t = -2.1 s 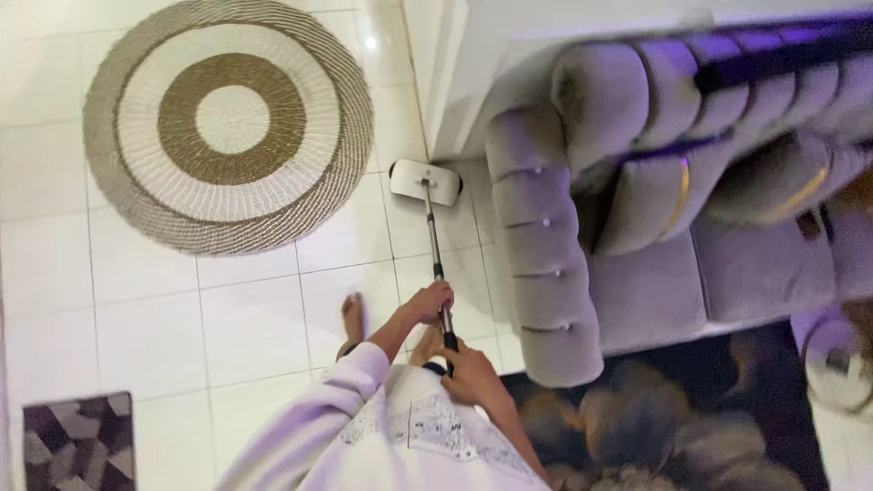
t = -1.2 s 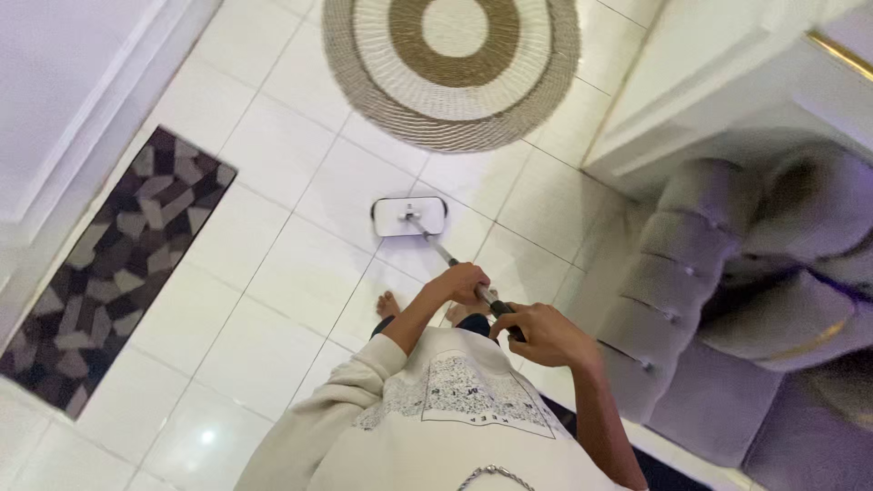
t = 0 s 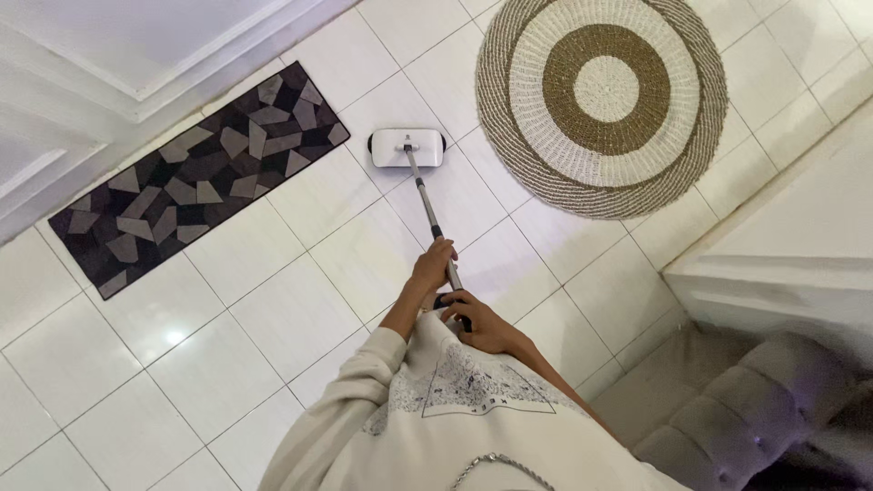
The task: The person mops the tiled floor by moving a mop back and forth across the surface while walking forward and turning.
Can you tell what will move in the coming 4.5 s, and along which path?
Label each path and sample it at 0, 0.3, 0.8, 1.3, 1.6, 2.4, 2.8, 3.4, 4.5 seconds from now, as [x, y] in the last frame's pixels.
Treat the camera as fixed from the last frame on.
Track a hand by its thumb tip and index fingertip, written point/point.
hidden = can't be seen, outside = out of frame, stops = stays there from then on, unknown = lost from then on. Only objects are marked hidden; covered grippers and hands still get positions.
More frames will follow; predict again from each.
white flat mop with metal handle: [412, 160] [413, 109] [392, 40] outside outside outside outside outside [561, 111]
left hand: [455, 265]/[454, 257] [452, 221]/[454, 213] [435, 170]/[435, 161] [400, 124]/[395, 109] [397, 100]/[403, 79] [441, 33]/[453, 21] [427, 5]/[443, 4] [419, 35]/[426, 32] [461, 125]/[492, 120]
right hand: [462, 335]/[446, 324] [469, 274]/[446, 260] [440, 205]/[423, 191] [375, 135]/[369, 120] [370, 96]/[366, 95] [423, 14]/[421, 5] outside outside [428, 40]/[427, 40]

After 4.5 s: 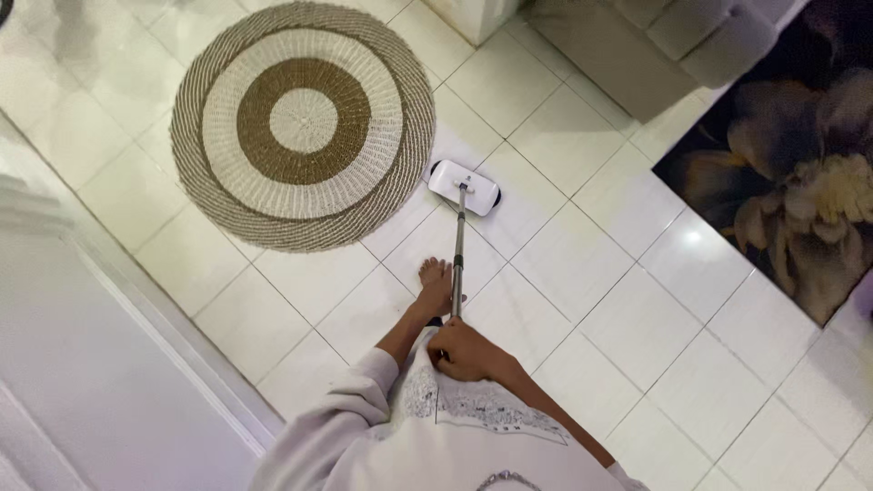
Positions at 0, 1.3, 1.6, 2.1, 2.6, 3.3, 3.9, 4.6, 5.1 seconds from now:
white flat mop with metal handle: [462, 198] [508, 95] [538, 74] [530, 85] [501, 84] [506, 33] outside outside [671, 73]
left hand: [466, 297]/[455, 265] [553, 236]/[550, 234] [553, 232]/[560, 231] [582, 135]/[560, 93] [548, 122]/[546, 114] [539, 92]/[536, 88] [556, 78]/[554, 68] [626, 48]/[627, 53] [716, 144]/[676, 141]
right hand: [440, 363]/[440, 365] [584, 129]/[568, 122] [626, 81]/[610, 79] [608, 99]/[612, 100] [576, 74]/[582, 70] [547, 72]/[557, 66] [587, 93]/[586, 92] [698, 47]/[689, 49] [842, 120]/[835, 130]

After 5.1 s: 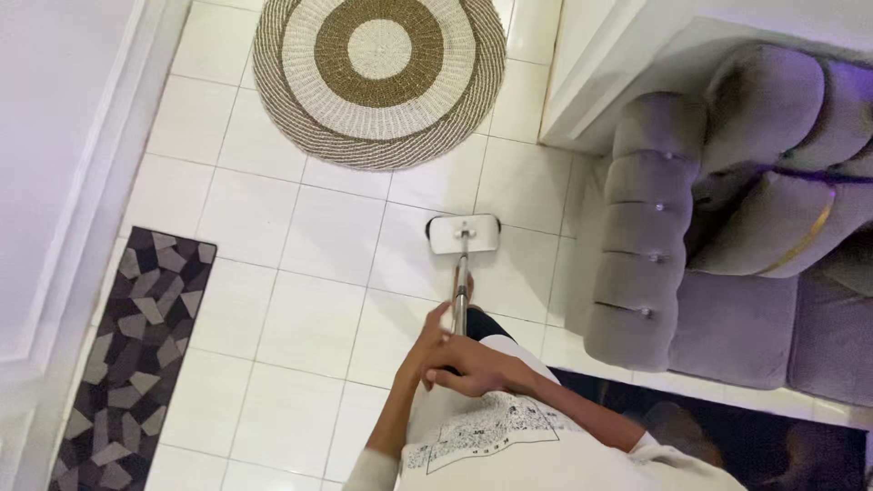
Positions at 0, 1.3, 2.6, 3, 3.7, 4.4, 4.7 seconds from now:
white flat mop with metal handle: [464, 241] [509, 292] [456, 394] [434, 319] [401, 265] [387, 325] [370, 282]
left hand: [456, 332]/[450, 302] [561, 461]/[533, 442] outside [529, 457]/[492, 438] [461, 406]/[436, 379] outside/[401, 470] [409, 450]/[376, 415]
right hand: [433, 377]/[432, 382] [515, 369]/[514, 379] [485, 482]/[487, 477] [468, 393]/[466, 395] [467, 356]/[462, 360] [393, 405]/[398, 413] [383, 368]/[384, 377]

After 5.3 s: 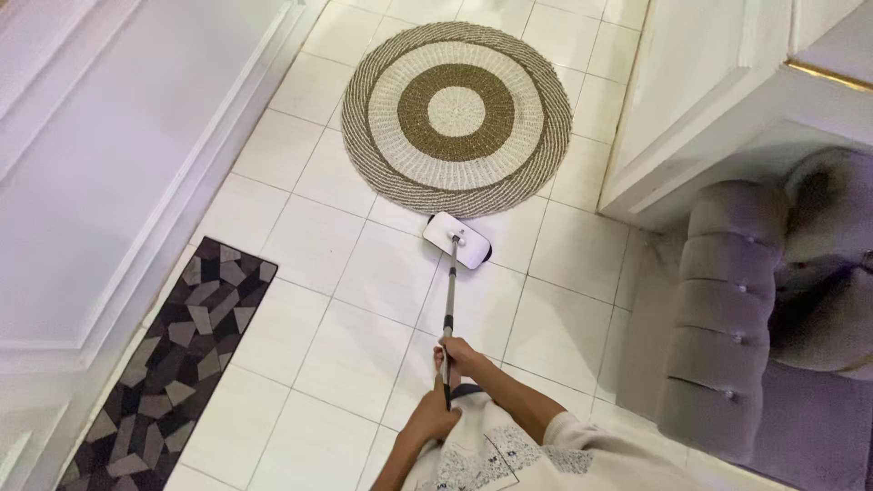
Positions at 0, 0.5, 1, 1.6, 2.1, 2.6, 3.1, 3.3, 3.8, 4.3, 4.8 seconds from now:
white flat mop with metal handle: [454, 250] [425, 276] [374, 309] [384, 297] [392, 295] [392, 298] [394, 282] [394, 271] [396, 235] [420, 215] [425, 220]
left hand: [456, 410]/[437, 371] [406, 421]/[396, 399] [347, 478]/[338, 441] [369, 457]/[350, 430] [377, 454]/[356, 427] [377, 456]/[360, 432] [385, 434]/[366, 409] [384, 417]/[364, 392] [404, 370]/[384, 350] [436, 352]/[411, 326] [415, 357]/[416, 335]
right hand: [435, 338]/[433, 347] [399, 363]/[409, 356] [345, 404]/[356, 398] [359, 391]/[368, 389] [370, 387]/[375, 387] [370, 387]/[375, 388] [377, 366]/[378, 372] [386, 351]/[385, 359] [414, 316]/[412, 320] [435, 308]/[430, 315] [421, 309]/[414, 323]

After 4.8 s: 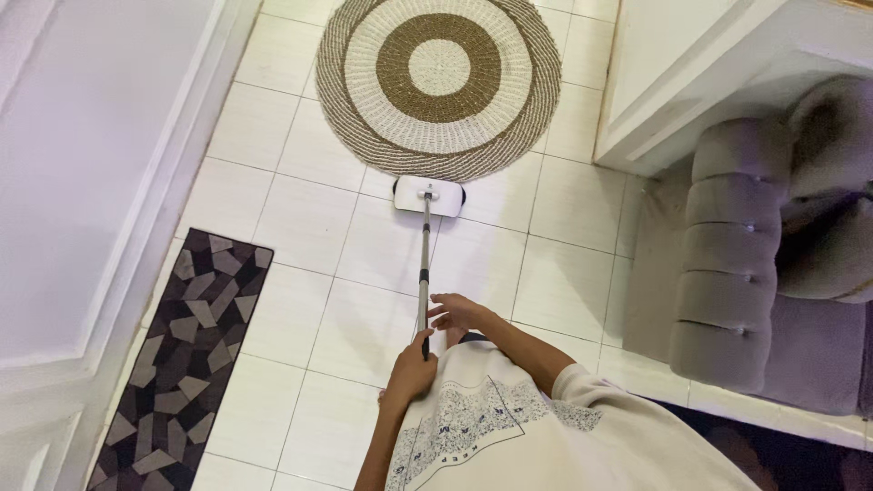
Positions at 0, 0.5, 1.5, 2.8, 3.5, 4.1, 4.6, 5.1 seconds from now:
white flat mop with metal handle: [427, 209] [405, 275] [426, 251] [404, 247] [391, 259] [524, 203] [587, 146] [599, 132]
left hand: [431, 355]/[429, 330] [367, 455]/[371, 429] [369, 446]/[377, 412] [328, 413]/[334, 390] [308, 426]/[329, 404] [421, 325]/[438, 305] [515, 256]/[514, 238] [483, 221]/[489, 227]
right hand: [432, 298]/[426, 310] [381, 357]/[382, 370] [422, 323]/[417, 330] [361, 329]/[363, 340] [346, 337]/[342, 349] [454, 257]/[443, 266] [517, 209]/[515, 220] [540, 218]/[542, 222]

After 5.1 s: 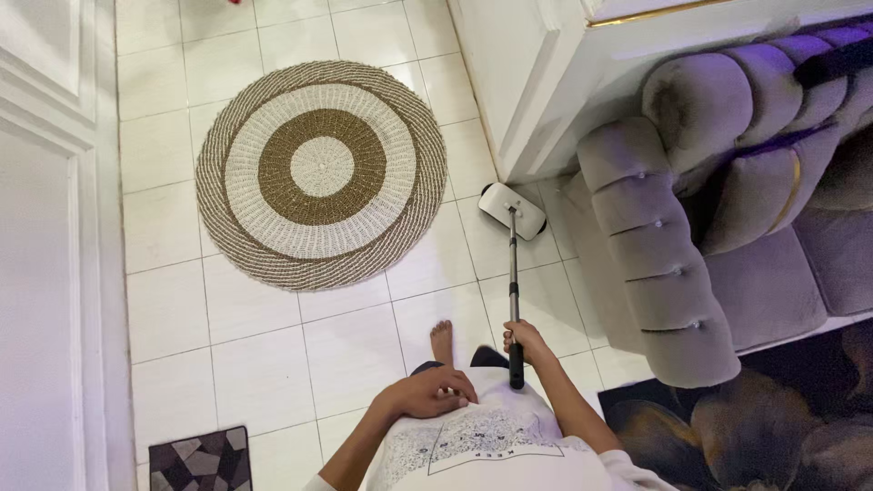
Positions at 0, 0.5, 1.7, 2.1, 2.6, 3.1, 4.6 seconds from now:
white flat mop with metal handle: [513, 221] [536, 218] [542, 321] [483, 434] outside [352, 473] [178, 397]
left hand: [464, 404]/[472, 403] [521, 402]/[531, 398] outside outside outside outside outside
right hand: [503, 321]/[507, 322] [553, 330]/[556, 331] [625, 440]/[618, 426] outside outside outside [258, 475]/[266, 468]

